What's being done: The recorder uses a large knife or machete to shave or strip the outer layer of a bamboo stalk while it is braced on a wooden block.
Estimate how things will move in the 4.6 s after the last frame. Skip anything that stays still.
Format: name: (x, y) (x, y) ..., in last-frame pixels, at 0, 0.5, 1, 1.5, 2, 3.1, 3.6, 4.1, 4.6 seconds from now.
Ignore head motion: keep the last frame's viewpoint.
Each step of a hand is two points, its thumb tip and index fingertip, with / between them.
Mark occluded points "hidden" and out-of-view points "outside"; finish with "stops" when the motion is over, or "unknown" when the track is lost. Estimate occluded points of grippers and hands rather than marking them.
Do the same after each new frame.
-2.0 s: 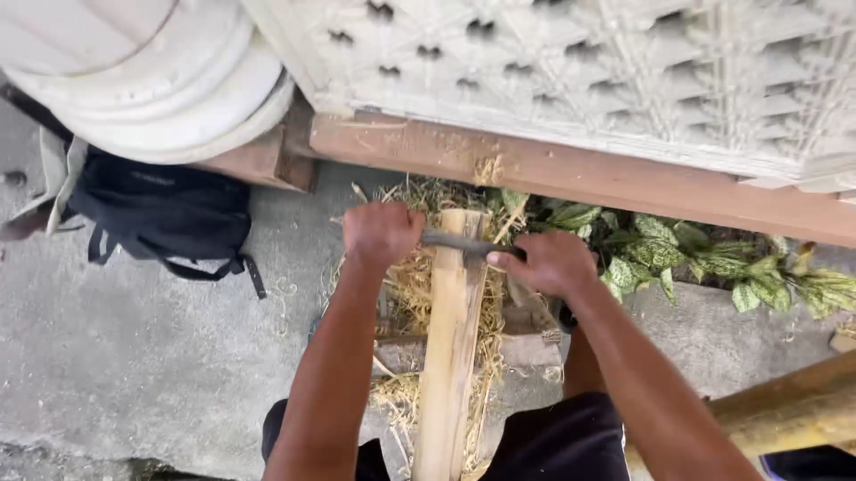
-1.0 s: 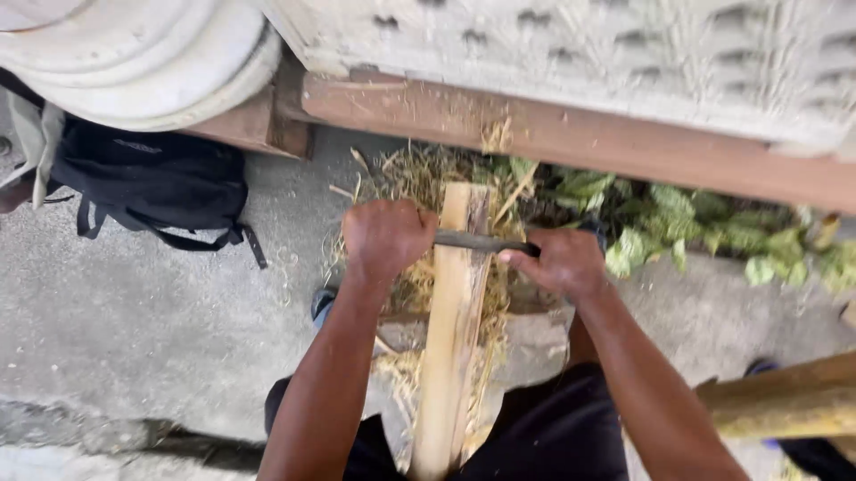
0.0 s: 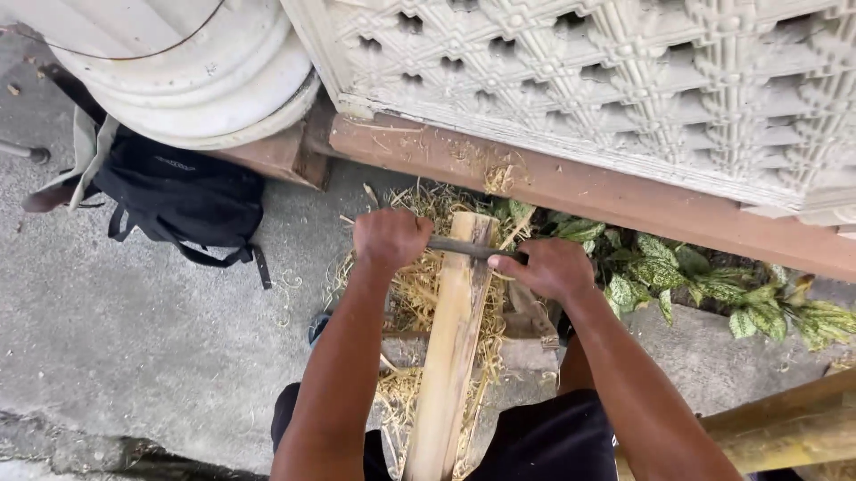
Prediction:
large knife with black handle: (468, 249) (479, 257) (482, 254) (477, 255) (484, 321) (477, 331) stops
left hand: (423, 214)/(402, 240) (426, 233)/(410, 261) (423, 229)/(412, 251) (422, 223)/(405, 260) (430, 292)/(415, 322) (435, 278)/(416, 292) (425, 279)/(416, 315) stops
right hand: (494, 263)/(532, 272) (517, 239)/(539, 268) (529, 226)/(540, 244) (524, 224)/(536, 226) (528, 293)/(542, 324) (534, 315)/(536, 323) (535, 307)/(549, 325) stops

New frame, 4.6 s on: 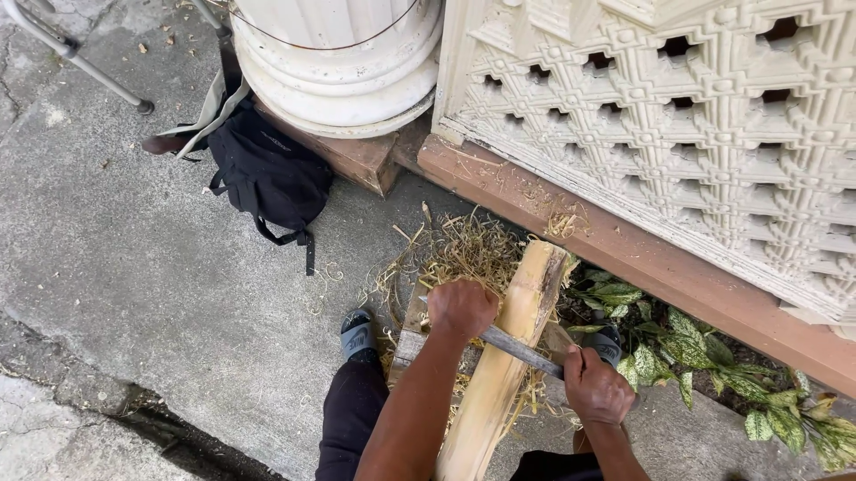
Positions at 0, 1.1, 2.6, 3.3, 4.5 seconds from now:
right hand: (575, 348)/(579, 367) (578, 349)/(581, 372) (555, 376)/(562, 364) (555, 374)/(562, 364) (566, 390)/(577, 382)

